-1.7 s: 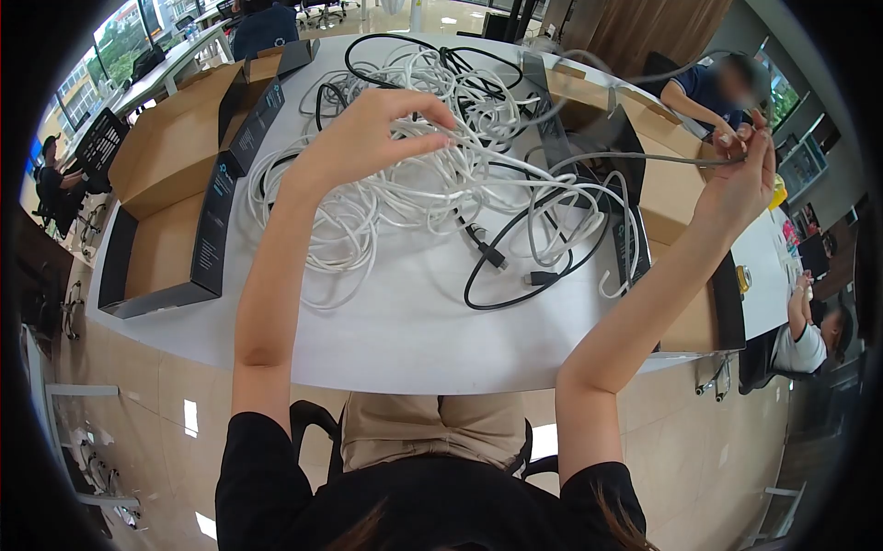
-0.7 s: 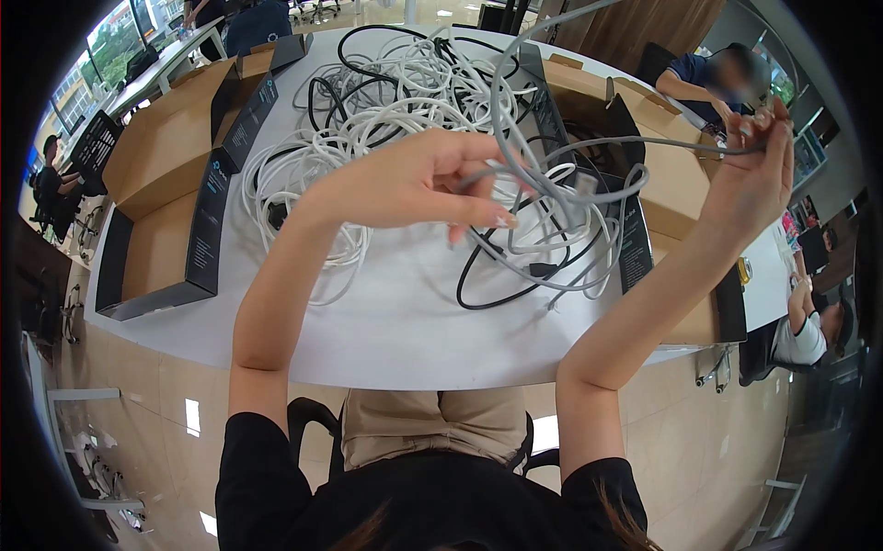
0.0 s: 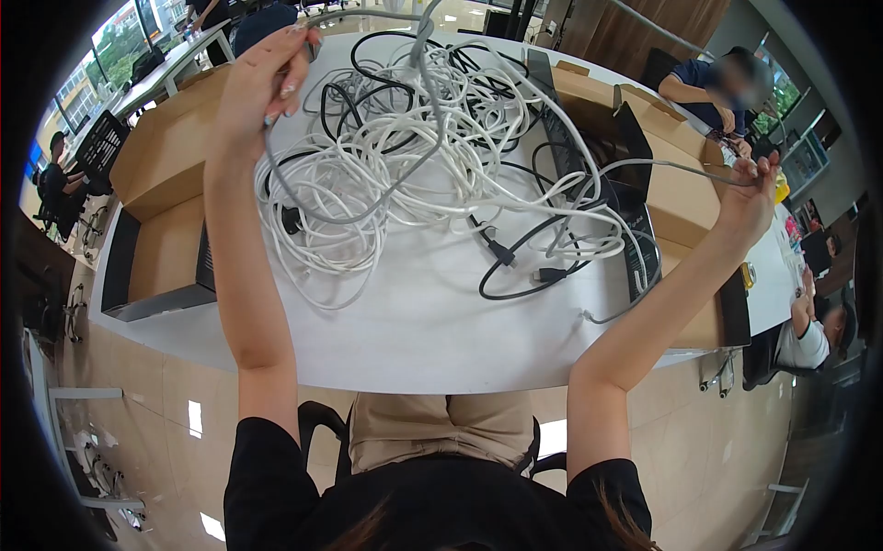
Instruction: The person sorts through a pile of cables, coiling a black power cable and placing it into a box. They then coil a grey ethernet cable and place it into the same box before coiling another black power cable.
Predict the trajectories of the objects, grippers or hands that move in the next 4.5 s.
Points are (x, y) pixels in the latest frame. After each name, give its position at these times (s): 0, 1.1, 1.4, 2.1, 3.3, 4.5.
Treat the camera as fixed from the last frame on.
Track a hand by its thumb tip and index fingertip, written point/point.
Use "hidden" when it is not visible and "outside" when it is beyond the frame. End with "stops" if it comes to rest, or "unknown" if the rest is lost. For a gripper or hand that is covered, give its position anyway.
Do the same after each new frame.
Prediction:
grey ethernet cable: (435, 131) (469, 174) (475, 170) (485, 192) (466, 197) (472, 137)
left hand: (298, 26)/(324, 42) (452, 91)/(471, 106) (449, 87)/(467, 105) (485, 123)/(500, 147) (280, 36)/(270, 52) (407, 57)/(427, 37)
right hand: (774, 170)/(770, 152) (529, 101)/(541, 101) (531, 113)/(559, 108) (495, 105)/(512, 93) (652, 92)/(661, 99) (523, 115)/(518, 101)

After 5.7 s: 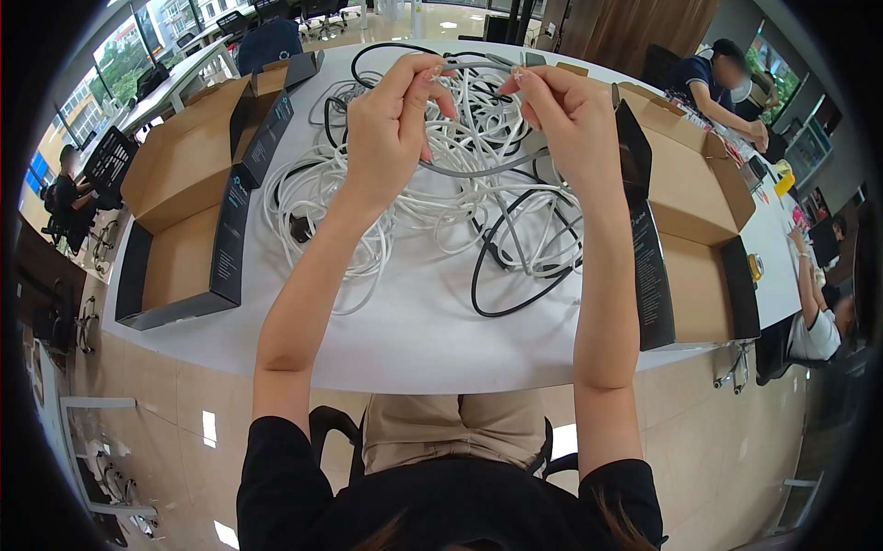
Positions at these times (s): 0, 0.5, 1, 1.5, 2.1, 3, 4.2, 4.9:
grey ethernet cable: (490, 138) (511, 147) (470, 118) (475, 141) (489, 87) (464, 102) (474, 176) (482, 142)
left hand: (429, 73)/(448, 71) (527, 146)/(521, 82) (450, 77)/(450, 74) (439, 75)/(462, 75) (367, 45)/(398, 36) (385, 53)/(402, 105) (417, 84)/(467, 199) (370, 75)/(413, 151)
right hand: (525, 79)/(513, 93) (530, 85)/(530, 94) (451, 133)/(461, 82) (482, 162)/(463, 115) (499, 179)/(487, 132) (558, 79)/(546, 62) (501, 140)/(454, 121) (543, 95)/(510, 98)

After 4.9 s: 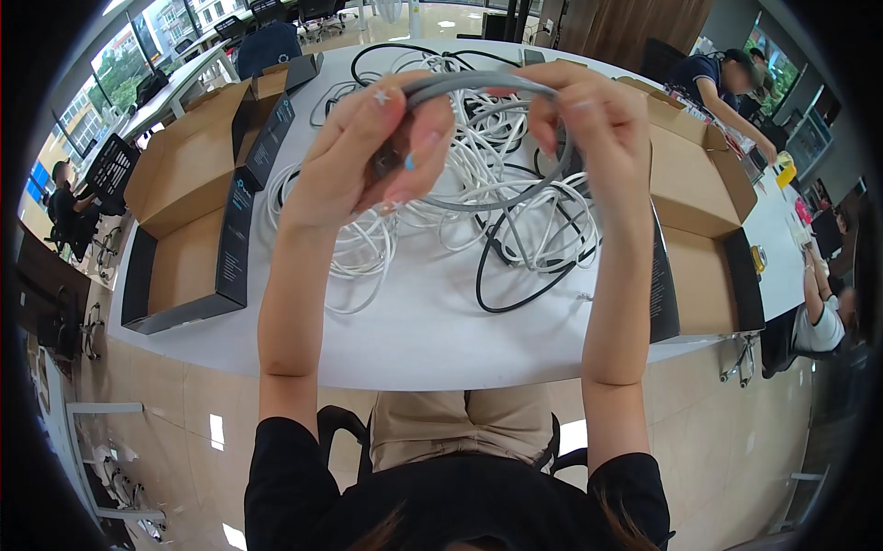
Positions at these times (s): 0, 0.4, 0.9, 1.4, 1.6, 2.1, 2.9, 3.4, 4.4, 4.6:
grey ethernet cable: (483, 138) (480, 102) (494, 115) (483, 108) (491, 119) (500, 137) (479, 118) (436, 81) (477, 122) (479, 118)
left hand: (372, 74)/(416, 147) (336, 86)/(397, 140) (403, 156)/(479, 70) (466, 118)/(471, 43) (472, 121)/(501, 78) (445, 87)/(482, 110) (418, 66)/(446, 96) (326, 55)/(381, 61) (450, 90)/(448, 36) (433, 88)/(444, 41)
right hand: (541, 90)/(508, 94) (578, 92)/(544, 92) (541, 67)/(522, 47) (527, 81)/(529, 65) (516, 112)/(510, 83) (546, 77)/(536, 75) (516, 64)/(525, 76) (533, 60)/(502, 75) (541, 62)/(532, 36) (534, 63)/(538, 44)

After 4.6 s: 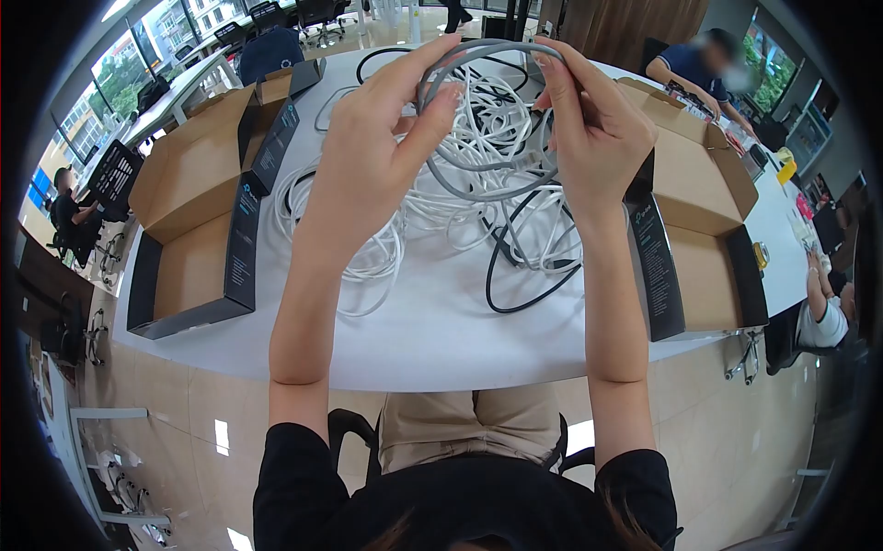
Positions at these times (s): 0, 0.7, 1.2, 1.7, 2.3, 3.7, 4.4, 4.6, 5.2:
grey ethernet cable: (491, 121) (476, 115) (499, 109) (457, 94) (437, 86) (455, 120) (466, 129) (467, 122) (470, 80)
left hand: (449, 92)/(457, 47) (390, 45)/(450, 81) (414, 52)/(469, 76) (381, 46)/(417, 48) (363, 54)/(395, 51) (410, 60)/(449, 79) (410, 61)/(407, 97) (409, 59)/(419, 94) (388, 60)/(424, 56)
right hand: (543, 68)/(547, 49) (546, 66)/(516, 57) (594, 52)/(557, 51) (543, 63)/(518, 54) (485, 86)/(472, 72) (498, 99)/(492, 70) (533, 74)/(493, 89) (524, 73)/(484, 77) (519, 71)/(492, 60)

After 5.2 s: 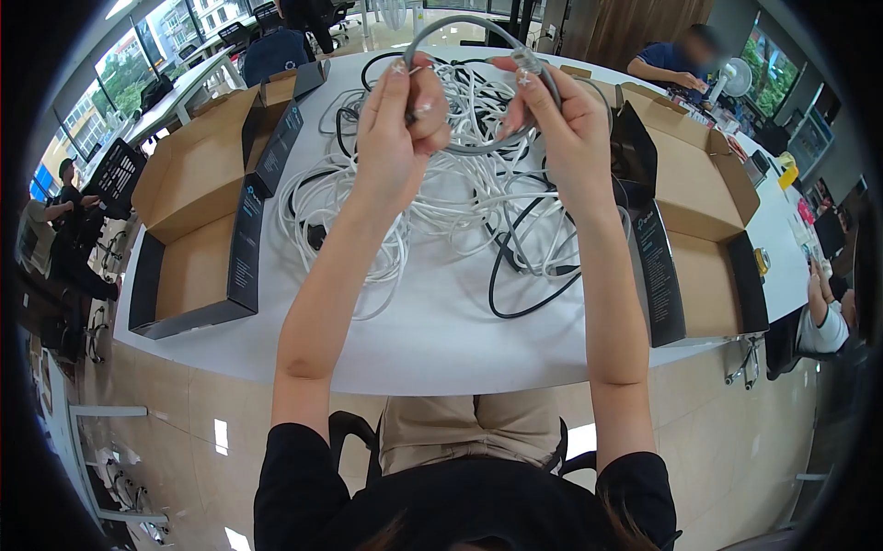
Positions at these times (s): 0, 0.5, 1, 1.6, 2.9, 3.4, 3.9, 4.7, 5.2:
grey ethernet cable: (476, 88) (465, 121) (483, 131) (501, 161) (515, 106) (500, 131) (434, 72) (479, 109) (488, 125)
left hand: (394, 67)/(430, 64) (399, 60)/(443, 79) (437, 83)/(472, 97) (450, 104)/(475, 134) (469, 95)/(496, 101) (454, 80)/(491, 123) (329, 48)/(383, 50) (415, 86)/(448, 92) (443, 89)/(470, 98)
right hand: (524, 81)/(498, 69) (508, 100)/(495, 93) (520, 104)/(504, 88) (521, 119)/(515, 97) (577, 68)/(552, 67) (522, 99)/(519, 84) (508, 111)/(489, 120) (519, 81)/(501, 83) (536, 76)/(514, 89)

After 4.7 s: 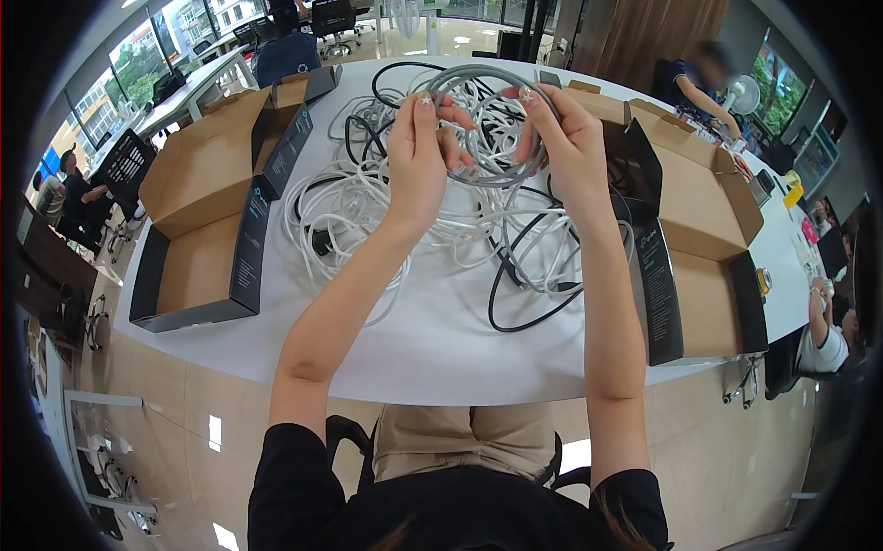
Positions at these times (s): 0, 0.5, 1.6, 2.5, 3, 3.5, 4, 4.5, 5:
grey ethernet cable: (486, 124) (494, 141) (501, 164) (475, 168) (479, 142) (487, 138) (471, 118) (506, 131) (736, 112)
left hand: (424, 99)/(456, 106) (451, 102)/(478, 112) (474, 135)/(497, 133) (454, 102)/(477, 96) (466, 100)/(480, 105) (421, 112)/(478, 124) (417, 73)/(430, 108) (427, 90)/(469, 123) (528, 234)/(533, 189)
right hand: (526, 98)/(509, 99) (543, 94)/(521, 105) (543, 104)/(526, 129) (497, 125)/(507, 127) (521, 107)/(525, 125) (528, 101)/(544, 132) (530, 105)/(542, 114) (569, 93)/(555, 143) (804, 168)/(764, 181)

